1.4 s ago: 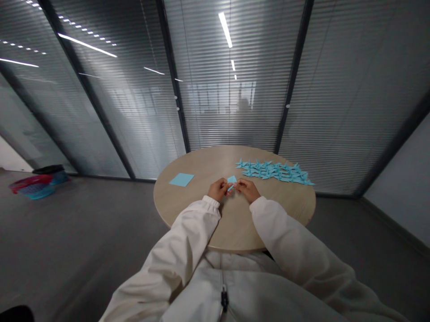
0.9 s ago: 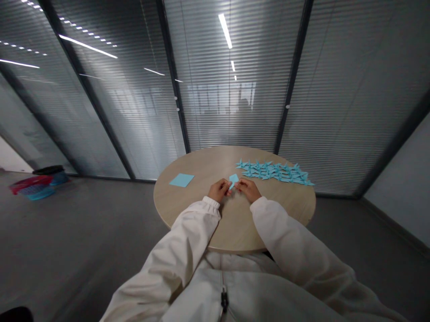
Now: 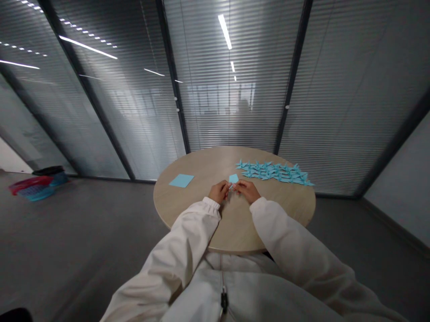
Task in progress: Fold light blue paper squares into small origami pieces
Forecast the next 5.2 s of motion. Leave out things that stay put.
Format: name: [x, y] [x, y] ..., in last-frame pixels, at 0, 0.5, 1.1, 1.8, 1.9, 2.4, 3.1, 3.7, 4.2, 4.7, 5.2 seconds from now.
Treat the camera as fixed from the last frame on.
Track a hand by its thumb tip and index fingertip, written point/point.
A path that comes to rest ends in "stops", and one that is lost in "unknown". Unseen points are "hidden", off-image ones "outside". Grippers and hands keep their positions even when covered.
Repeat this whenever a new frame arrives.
left hand: [231, 184]/[229, 192] [231, 184]/[229, 191] [231, 184]/[229, 192] [226, 180]/[225, 188] [227, 180]/[225, 188] [234, 185]/[232, 181] [234, 186]/[236, 180] [234, 187]/[237, 179] [234, 188]/[236, 180] [232, 187]/[233, 183] [231, 183]/[230, 183]
right hand: [233, 185]/[234, 189] [234, 185]/[235, 189] [236, 181]/[237, 185] [233, 186]/[233, 186] [234, 184]/[234, 182] [237, 181]/[236, 179] [238, 181]/[238, 179] [238, 180]/[238, 179] [238, 181]/[237, 180] [236, 183]/[232, 182] [234, 186]/[234, 183]

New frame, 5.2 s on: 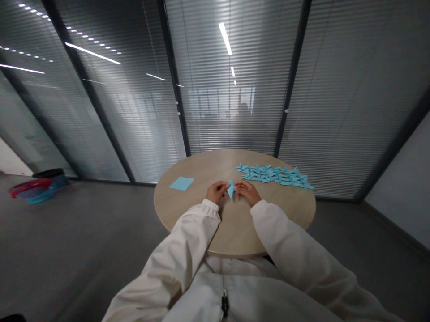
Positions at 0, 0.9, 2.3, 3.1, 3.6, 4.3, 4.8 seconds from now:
right hand: [234, 189]/[234, 185] [233, 189]/[238, 186] [233, 189]/[237, 186] [229, 195]/[231, 188] [229, 200]/[229, 188] [229, 199]/[228, 189] [232, 194]/[229, 191]

